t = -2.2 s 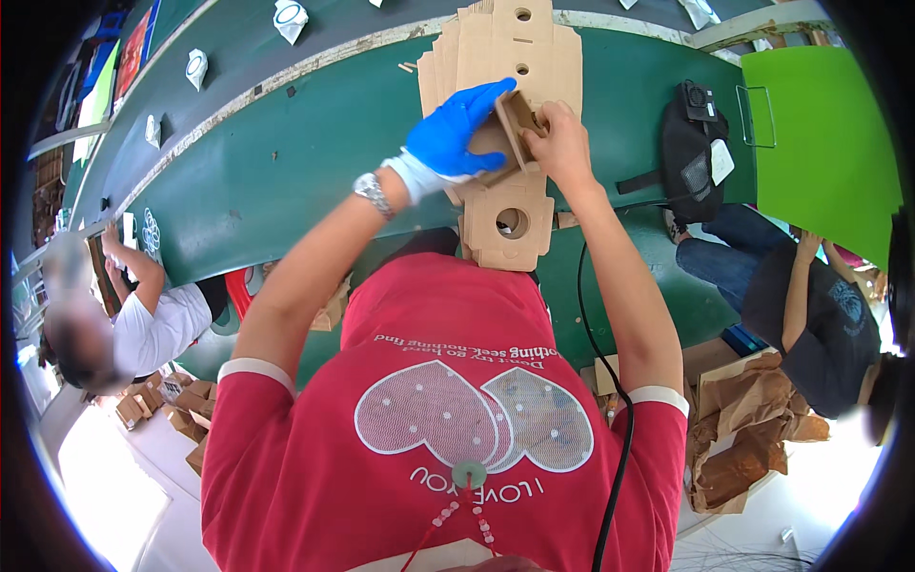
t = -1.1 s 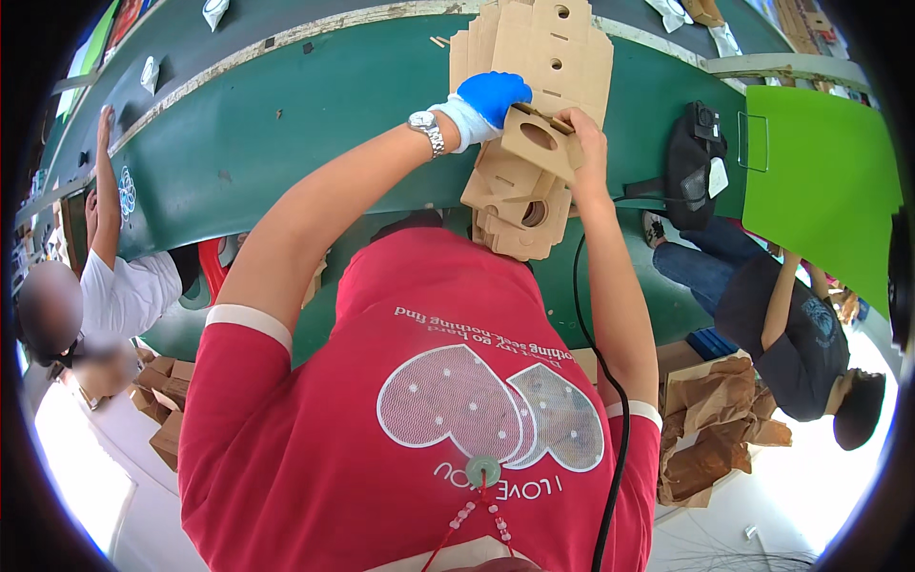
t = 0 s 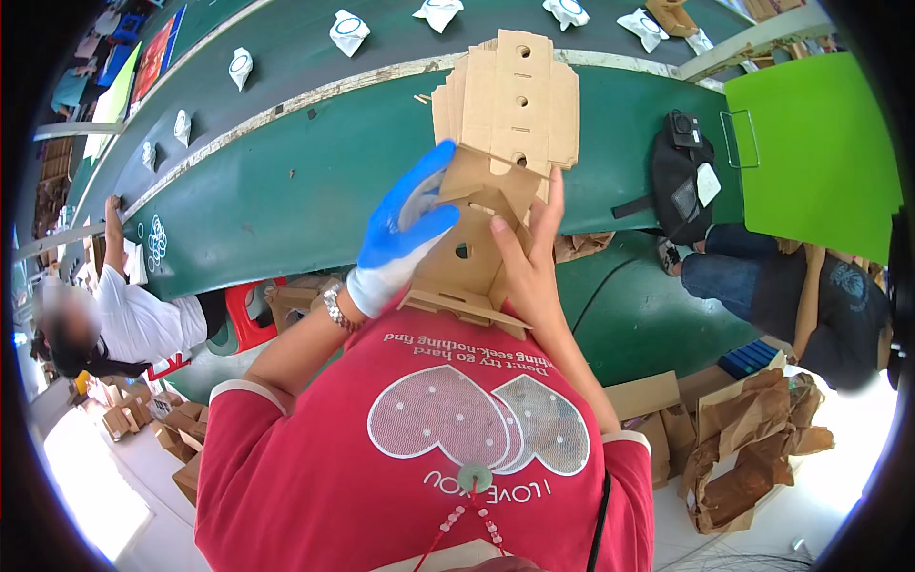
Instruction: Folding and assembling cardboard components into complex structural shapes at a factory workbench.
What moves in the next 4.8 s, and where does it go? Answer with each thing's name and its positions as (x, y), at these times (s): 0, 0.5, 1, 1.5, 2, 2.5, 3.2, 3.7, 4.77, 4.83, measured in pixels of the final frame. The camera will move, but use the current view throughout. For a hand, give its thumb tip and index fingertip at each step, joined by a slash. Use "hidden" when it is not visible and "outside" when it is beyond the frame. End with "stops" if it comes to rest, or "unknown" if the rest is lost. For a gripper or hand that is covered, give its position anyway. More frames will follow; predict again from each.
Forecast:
brown cardboard box with round holes: (475, 236) (465, 251) (465, 293) (469, 300) (545, 219) (493, 164) (558, 83) (594, 5) stops
brown cardboard box with round holes: (523, 106) (523, 106) (523, 106) (523, 106) (523, 106) (523, 106) (523, 106) (523, 106) (576, 160) (577, 152)
left hand: (452, 217)/(444, 153) (446, 202)/(426, 155) (442, 229)/(466, 217) (464, 255)/(482, 228) (441, 167)/(460, 135) (482, 231)/(466, 146) (426, 179)/(444, 164) (457, 264)/(456, 246) (545, 230)/(504, 211) (548, 217)/(502, 201)
right hand: (503, 223)/(565, 171) (534, 209)/(528, 203) (495, 261)/(493, 245) (493, 258)/(491, 240) (524, 200)/(528, 200) (494, 201)/(513, 158) (553, 113)/(581, 102) (561, 50)/(606, 54) (571, 231)/(563, 218) (567, 221)/(560, 211)

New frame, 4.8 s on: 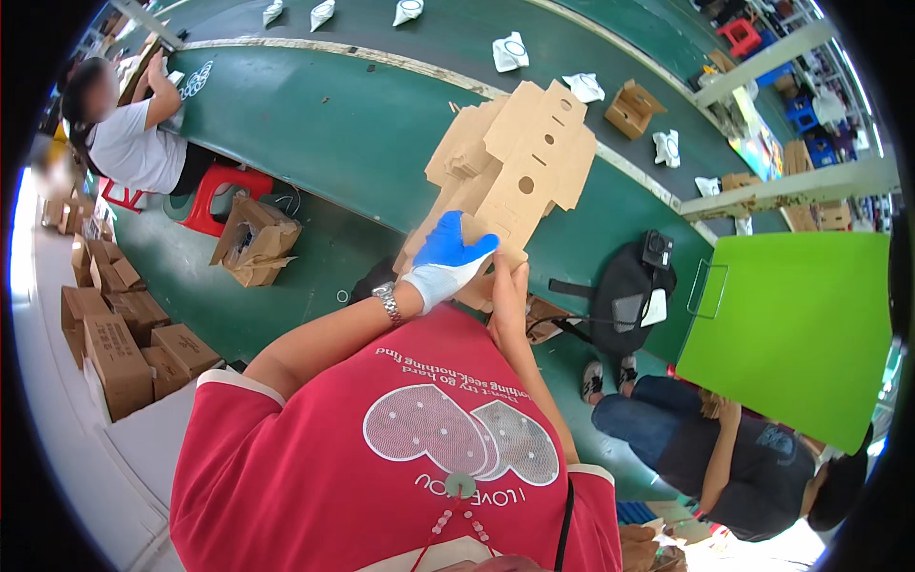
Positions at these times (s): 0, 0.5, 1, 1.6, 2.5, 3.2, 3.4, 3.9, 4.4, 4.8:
brown cardboard box with round holes: (532, 174) (516, 170) (397, 224) (389, 304) (474, 309) (417, 315) (417, 318) (456, 182) (426, 233) (403, 279)
left hand: (490, 245)/(460, 215) (460, 143)/(503, 179) (420, 186)/(421, 171) (379, 188)/(404, 153) (454, 215)/(473, 198) (461, 249)/(458, 233) (467, 242)/(472, 218) (469, 239)/(476, 166) (445, 219)/(476, 207) (422, 255)/(433, 218)
right hand: (503, 255)/(503, 249) (552, 190)/(539, 239) (561, 162)/(516, 143) (468, 246)/(488, 206) (502, 239)/(491, 220) (465, 252)/(484, 236) (483, 243)/(498, 229) (483, 222)/(490, 220) (494, 298)/(522, 249) (488, 275)/(473, 258)

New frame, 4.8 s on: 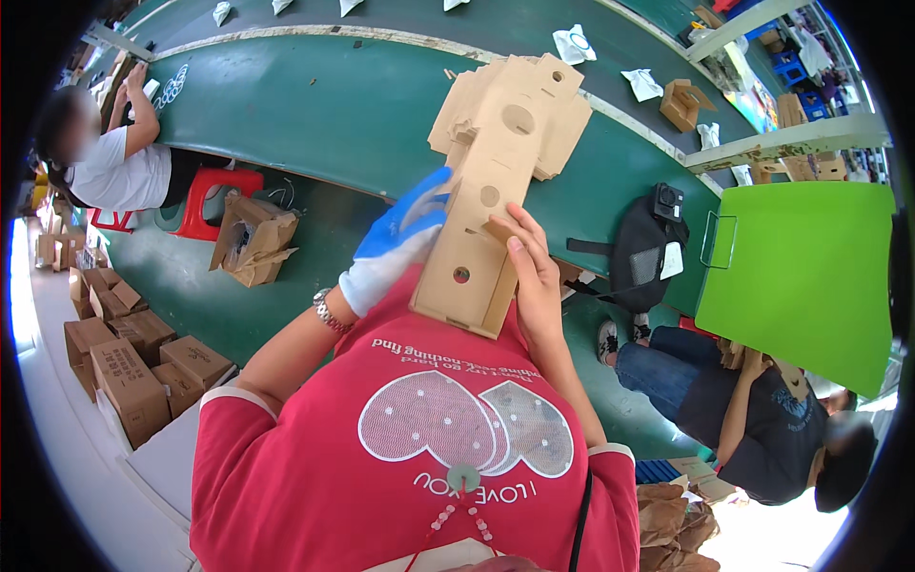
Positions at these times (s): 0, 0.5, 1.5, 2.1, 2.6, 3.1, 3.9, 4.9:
brown cardboard box with round holes: (479, 236) (484, 224) (469, 153) (482, 142) (478, 165) (473, 182) (526, 50) (624, 44)
die-cut cardboard box blank: (534, 110) (534, 110) (534, 110) (534, 110) (534, 110) (534, 110) (534, 110) (513, 127)
left hand: (444, 225)/(448, 186) (462, 201)/(447, 163) (434, 210)/(415, 152) (503, 179)/(489, 116) (475, 173)/(496, 118) (465, 182)/(471, 162) (485, 82)/(490, 83) (475, 209)/(454, 182)
right hand: (515, 240)/(496, 223) (507, 212)/(518, 200) (508, 160)/(525, 161) (508, 169)/(522, 173) (500, 168)/(510, 165) (485, 199)/(507, 168) (550, 151)/(570, 155) (482, 234)/(528, 219)

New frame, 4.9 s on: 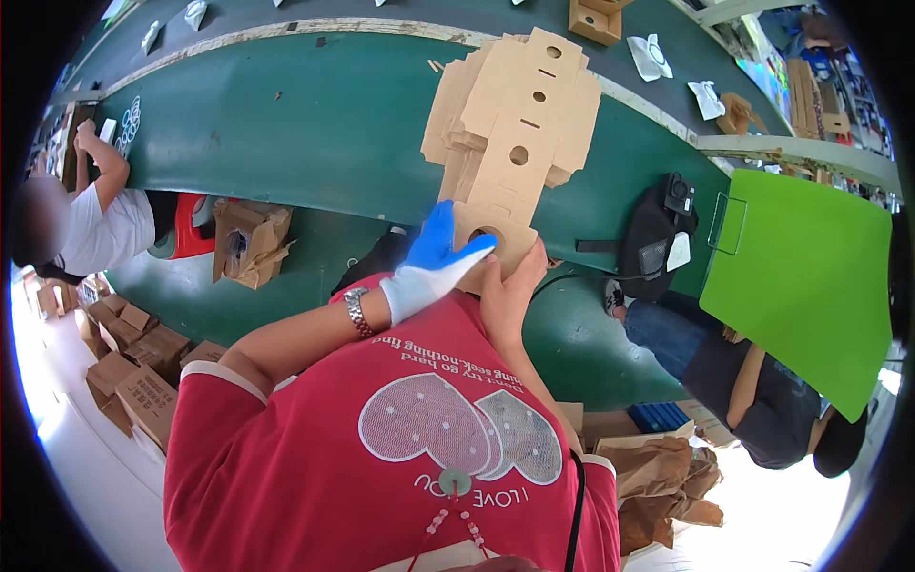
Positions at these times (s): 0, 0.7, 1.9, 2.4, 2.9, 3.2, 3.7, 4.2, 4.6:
die-cut cardboard box blank: (520, 150) (500, 143) (437, 249) (421, 274) (433, 286) (417, 321) (434, 314) (490, 191) (451, 187)
left hand: (483, 240)/(457, 202) (469, 188)/(476, 211) (422, 194)/(430, 141) (434, 155)/(461, 153) (420, 164)/(457, 157) (451, 204)/(462, 196) (475, 203)/(486, 167) (497, 114)/(541, 78) (449, 196)/(475, 137)
right hand: (492, 258)/(537, 237) (486, 186)/(465, 200) (500, 179)/(515, 127) (514, 175)/(476, 165) (524, 190)/(487, 185) (460, 232)/(485, 211) (471, 220)/(494, 196) (576, 223)/(584, 201) (482, 243)/(532, 192)

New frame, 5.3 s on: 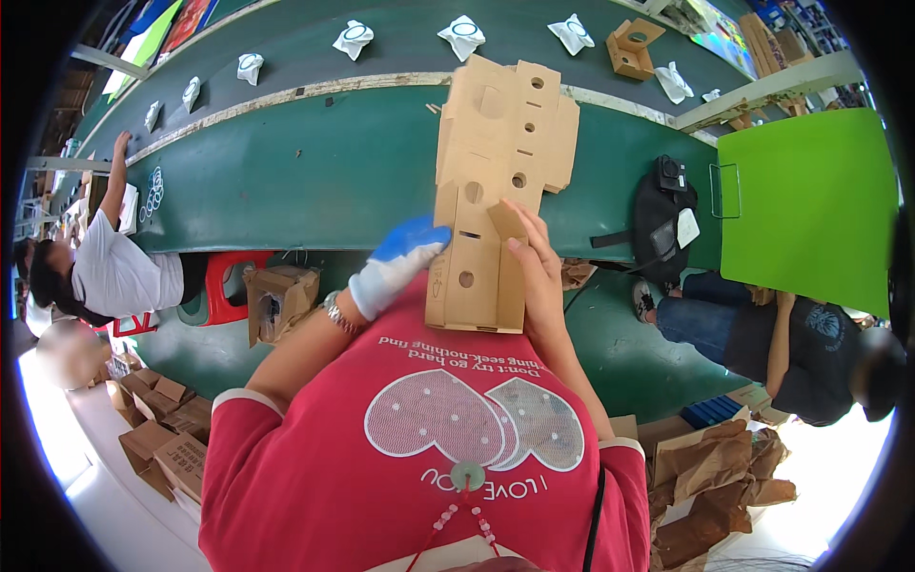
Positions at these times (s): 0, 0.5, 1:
die-cut cardboard box blank: (476, 243) (476, 205) (502, 290)
left hand: (443, 237)/(453, 206) (458, 195)/(441, 157) (445, 208)/(469, 205)
right hand: (512, 241)/(503, 206) (512, 188)/(509, 184) (513, 227)/(497, 229)

